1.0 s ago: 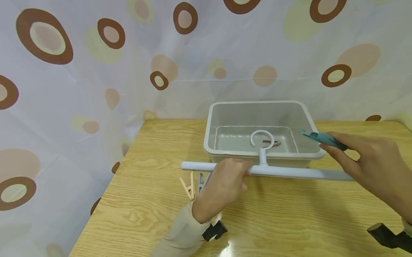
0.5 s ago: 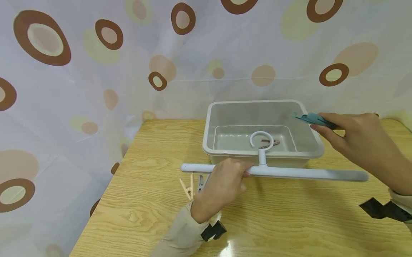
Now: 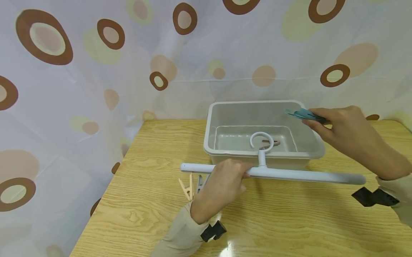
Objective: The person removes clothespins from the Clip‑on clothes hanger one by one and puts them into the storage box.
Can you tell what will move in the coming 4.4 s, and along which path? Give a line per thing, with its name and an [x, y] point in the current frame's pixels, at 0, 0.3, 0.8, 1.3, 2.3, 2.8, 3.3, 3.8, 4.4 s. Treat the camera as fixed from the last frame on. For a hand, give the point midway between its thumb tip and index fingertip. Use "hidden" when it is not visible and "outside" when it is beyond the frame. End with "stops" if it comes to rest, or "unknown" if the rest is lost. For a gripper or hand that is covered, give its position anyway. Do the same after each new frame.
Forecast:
pale blue clip-on clothes hanger: [263, 171] [264, 173] [262, 173] [262, 174] [262, 176] [263, 176] [264, 177] stops
teal clothespin: [309, 115] [306, 114] [303, 112] [298, 106] [276, 104] [267, 104] [259, 110] [255, 113] [250, 118]
right hand: [305, 119] [303, 119] [300, 119] [298, 115] [278, 112] [270, 111] [263, 114] [260, 117] [254, 115]

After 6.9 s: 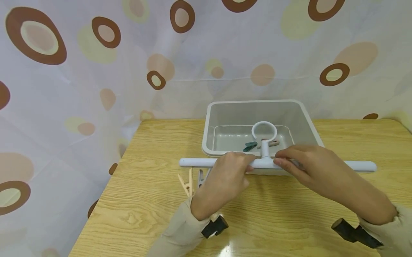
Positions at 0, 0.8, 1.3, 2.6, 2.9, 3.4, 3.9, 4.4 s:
pale blue clip-on clothes hanger: [266, 163] [267, 160] [268, 157] [268, 150] [268, 150] [268, 149] [268, 148] [267, 152]
white clothespin: hidden hidden hidden [231, 169] [236, 170] [230, 162] [225, 162] [230, 163]
gray clothespin: [202, 179] [202, 178] [200, 172] [204, 165] [205, 165] [208, 155] [207, 156] [207, 159]
peach clothespin: [187, 185] [187, 183] [187, 179] [189, 168] [191, 168] [191, 163] [188, 158] [187, 169]
left hand: [252, 167] [253, 165] [254, 154] [237, 166] [244, 161] [239, 162] [227, 165] [232, 166]
right hand: [276, 160] [278, 164] [280, 162] [276, 152] [275, 153] [275, 152] [277, 151] [280, 156]

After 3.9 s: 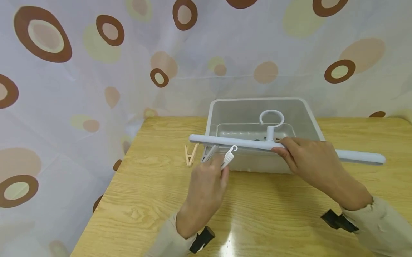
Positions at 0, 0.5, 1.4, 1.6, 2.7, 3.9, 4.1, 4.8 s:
pale blue clip-on clothes hanger: [270, 146] [269, 150] [277, 166] [279, 168] [287, 176] [293, 181] stops
white clothespin: [227, 159] [231, 160] [227, 129] [228, 124] [243, 103] [249, 103] [250, 100] [256, 131]
gray clothespin: [209, 153] [209, 157] [214, 185] [216, 188] [223, 196] [230, 201] stops
peach clothespin: [190, 156] [189, 166] [197, 192] [199, 192] [205, 200] [211, 204] stops
left hand: [229, 163] [234, 163] [229, 138] [230, 134] [245, 111] [251, 105] [249, 100] [258, 133]
right hand: [279, 149] [282, 154] [290, 167] [292, 169] [300, 174] [306, 179] stops

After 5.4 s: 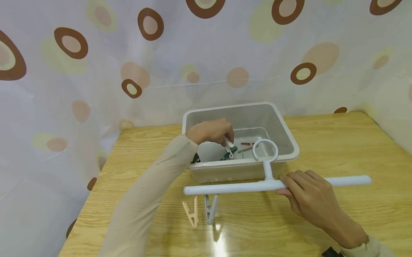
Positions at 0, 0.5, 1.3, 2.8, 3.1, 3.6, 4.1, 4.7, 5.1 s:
pale blue clip-on clothes hanger: [269, 184] [270, 178] [262, 170] [256, 167] [256, 166] [257, 167] [258, 167] [260, 169] [263, 170]
gray clothespin: [210, 210] [209, 201] [201, 196] [205, 195] [200, 188] [194, 188] [194, 190] [194, 195] [194, 191]
peach clothespin: [192, 214] [191, 206] [183, 202] [177, 198] [173, 194] [171, 184] [166, 187] [173, 189] [172, 185]
left hand: [234, 145] [232, 119] [202, 162] [217, 191] [213, 180] [207, 186] [202, 187] [202, 196] [203, 192]
right hand: [281, 182] [282, 176] [272, 168] [266, 165] [267, 164] [267, 166] [269, 164] [271, 166] [274, 168]

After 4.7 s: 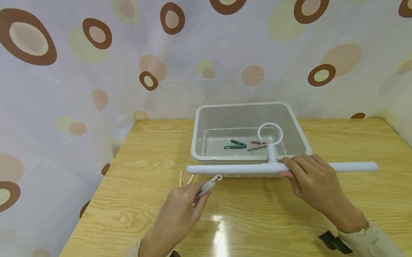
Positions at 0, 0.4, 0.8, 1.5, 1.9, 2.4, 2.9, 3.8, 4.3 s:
pale blue clip-on clothes hanger: [273, 167] [276, 168] [278, 169] [279, 172] [280, 176] [281, 176] stops
gray clothespin: [206, 188] [206, 184] [206, 182] [214, 180] [220, 171] [227, 160] [226, 146] [233, 126] [233, 116]
peach clothespin: [185, 180] [185, 176] [186, 174] hidden hidden [189, 205] [192, 196] [194, 196] [195, 196]
left hand: [214, 189] [214, 185] [214, 183] [218, 180] [222, 170] [231, 158] [231, 147] [236, 130] [235, 123]
right hand: [284, 165] [287, 167] [288, 168] [290, 171] [291, 173] [293, 174] [293, 174] [295, 175] [296, 176]

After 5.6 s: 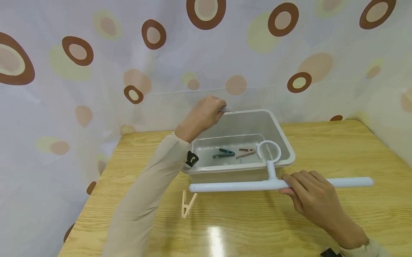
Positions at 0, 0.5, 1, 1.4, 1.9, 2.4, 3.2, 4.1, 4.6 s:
gray clothespin: [225, 109] [225, 117] [221, 130] [215, 148] stops
left hand: [227, 113] [227, 121] [223, 134] [221, 127] [224, 117] [216, 127] [201, 148] [191, 197] [195, 197]

